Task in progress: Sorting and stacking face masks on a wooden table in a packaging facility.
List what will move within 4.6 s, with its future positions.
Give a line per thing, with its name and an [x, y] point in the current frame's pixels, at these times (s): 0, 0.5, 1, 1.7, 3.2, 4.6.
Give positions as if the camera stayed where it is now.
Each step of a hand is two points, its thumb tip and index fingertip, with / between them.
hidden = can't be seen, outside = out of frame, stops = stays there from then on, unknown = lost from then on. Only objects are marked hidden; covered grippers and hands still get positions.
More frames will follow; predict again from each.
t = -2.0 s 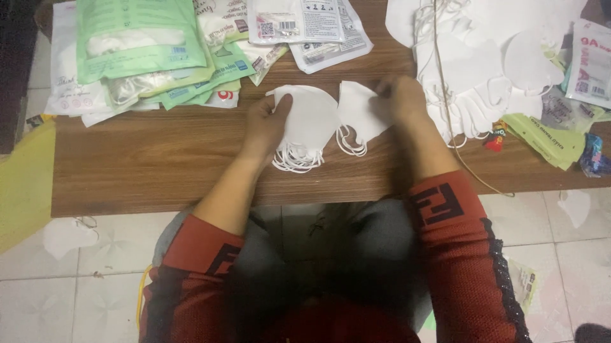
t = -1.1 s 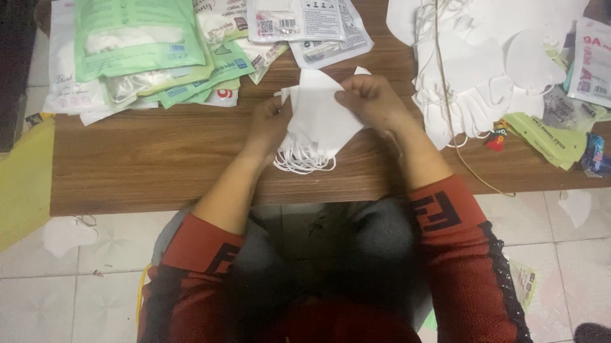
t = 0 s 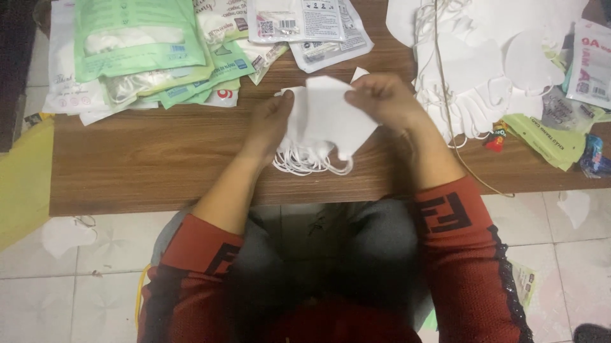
stack of white face masks: [302, 130] [311, 127] [305, 125] [312, 124] [276, 74] [281, 123]
small stack of white face masks: hidden hidden hidden hidden [299, 141] [357, 101]
white face mask: [339, 116] [316, 120] hidden hidden hidden hidden
white face mask: [361, 76] [361, 76] [365, 100] [331, 116] hidden hidden
left hand: [288, 93]/[297, 107] [300, 97]/[303, 104] [288, 96]/[280, 93] [291, 89]/[304, 96] [247, 70]/[243, 59] [267, 111]/[265, 106]
right hand: [343, 98]/[344, 93] [354, 89]/[355, 82] [378, 102]/[385, 89] [336, 102]/[338, 97] [296, 139]/[299, 132] [362, 99]/[374, 86]

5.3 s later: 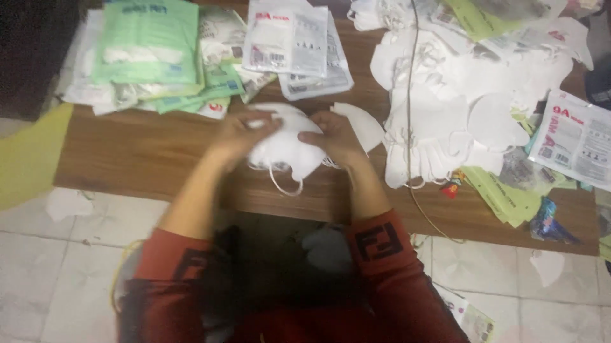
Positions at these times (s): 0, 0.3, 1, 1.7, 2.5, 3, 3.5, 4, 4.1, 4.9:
stack of white face masks: [282, 138] [302, 139] [305, 134] [306, 139] [308, 142] [311, 141] [311, 141] [303, 144] [310, 142] [312, 139]
white face mask: [294, 150] [307, 141] hidden hidden hidden hidden hidden hidden hidden hidden
white face mask: hidden hidden [358, 107] [359, 110] [319, 137] [313, 138] hidden hidden hidden hidden
white face mask: hidden hidden hidden hidden hidden hidden [361, 110] [334, 126] [322, 132] [315, 133]
left hand: [280, 122]/[275, 116] [289, 120]/[289, 122] [290, 114]/[288, 115] [289, 120]/[291, 121] [299, 120]/[302, 122] stops
right hand: [296, 135]/[304, 126] [317, 126]/[324, 114] [363, 116]/[380, 101] [367, 105]/[376, 91] [326, 117]/[329, 113] [353, 104]/[363, 96] [376, 110]/[380, 95] [343, 113]/[348, 105] [332, 118]/[338, 113] [364, 107]/[373, 96]

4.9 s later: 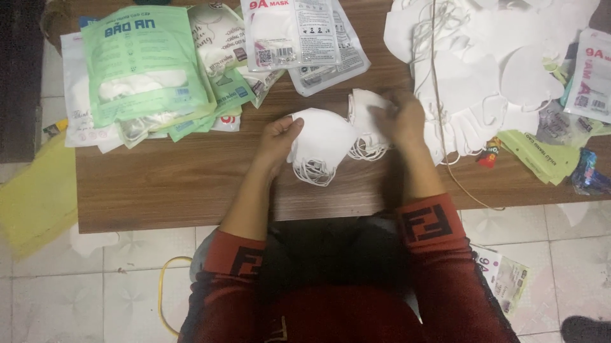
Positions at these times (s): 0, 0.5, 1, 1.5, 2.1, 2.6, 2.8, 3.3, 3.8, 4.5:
white face mask: hidden [372, 113] [359, 123] [328, 136] [315, 124] hidden hidden hidden hidden hidden
white face mask: hidden hidden hidden hidden [372, 113] [377, 102] [374, 104] [326, 132] [322, 130] hidden
left hand: [304, 120]/[306, 122] [301, 120]/[303, 120] [298, 114]/[305, 115] [310, 122]/[312, 121] [290, 114]/[293, 111] [291, 116]/[293, 111] [292, 115]/[294, 110] [304, 119]/[306, 116] [303, 122]/[304, 117] [298, 127]/[301, 112]
right hand: [374, 107]/[384, 96] [386, 108]/[393, 97] [369, 108]/[373, 98] [337, 119]/[340, 116] [379, 118]/[393, 99] [398, 92]/[402, 90] [393, 94]/[396, 92] [341, 118]/[347, 115] [330, 115]/[341, 96] [383, 113]/[396, 97]

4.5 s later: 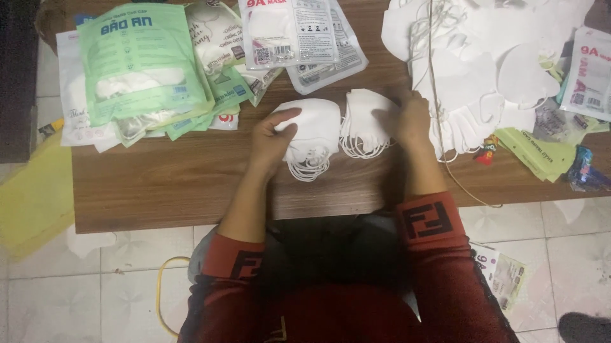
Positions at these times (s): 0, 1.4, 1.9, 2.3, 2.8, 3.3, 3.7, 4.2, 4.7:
white face mask: [368, 112] [322, 133] [316, 130] hidden hidden hidden hidden hidden hidden
white face mask: hidden hidden hidden [368, 110] [375, 105] [338, 133] [325, 132] [322, 132] hidden
left hand: [295, 127]/[298, 112] [311, 122]/[310, 125] [302, 117]/[299, 116] [299, 116]/[298, 114] [295, 116]/[294, 113] [302, 117]/[304, 115] [296, 115]/[304, 116] [304, 117]/[310, 121] [289, 109]/[296, 111]
right hand: [380, 112]/[393, 96] [326, 134]/[335, 112] [378, 118]/[392, 102] [383, 118]/[391, 103] [392, 90]/[399, 87] [343, 111]/[349, 107] [338, 113]/[344, 108] [332, 115]/[337, 111] [375, 118]/[386, 103]

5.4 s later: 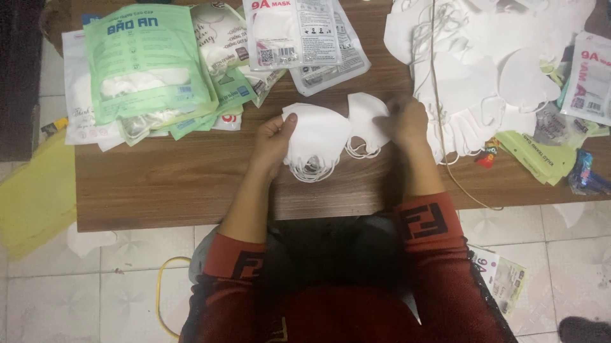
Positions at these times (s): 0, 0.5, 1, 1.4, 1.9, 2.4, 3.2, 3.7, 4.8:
white face mask: [368, 116] [374, 112] [329, 136] [323, 133] hidden hidden hidden hidden hidden
white face mask: hidden hidden [364, 112] [364, 112] [369, 120] [367, 113] [325, 134] hidden hidden
right hand: [379, 118]/[387, 108] [385, 98]/[391, 90] [338, 127]/[344, 120] [342, 120]/[350, 107] [377, 119]/[386, 108] [372, 108]/[379, 99] [337, 116]/[337, 99] [331, 116]/[336, 108] [330, 113]/[330, 109]

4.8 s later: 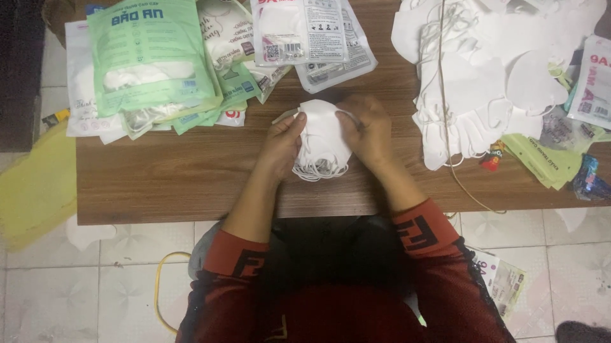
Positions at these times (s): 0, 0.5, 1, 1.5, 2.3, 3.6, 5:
stack of white face masks: [322, 136] [321, 128] [297, 113] [294, 113] [308, 128] stops
small stack of white face masks: hidden hidden [314, 159] [339, 125] [377, 116] [393, 114] [393, 114]
white face mask: hidden hidden hidden hidden [377, 108] [323, 118] [315, 123]
left hand: [304, 115]/[313, 116] [292, 105]/[299, 108] [271, 109]/[273, 95] [273, 108]/[270, 94] [294, 115]/[297, 108] [296, 112]/[299, 112] [298, 114]/[299, 117]
right hand: [336, 112]/[336, 108] [328, 122]/[346, 92] [318, 140]/[316, 119] [333, 147]/[326, 140] [378, 116]/[405, 84] [345, 110]/[347, 111] [402, 96]/[400, 92]

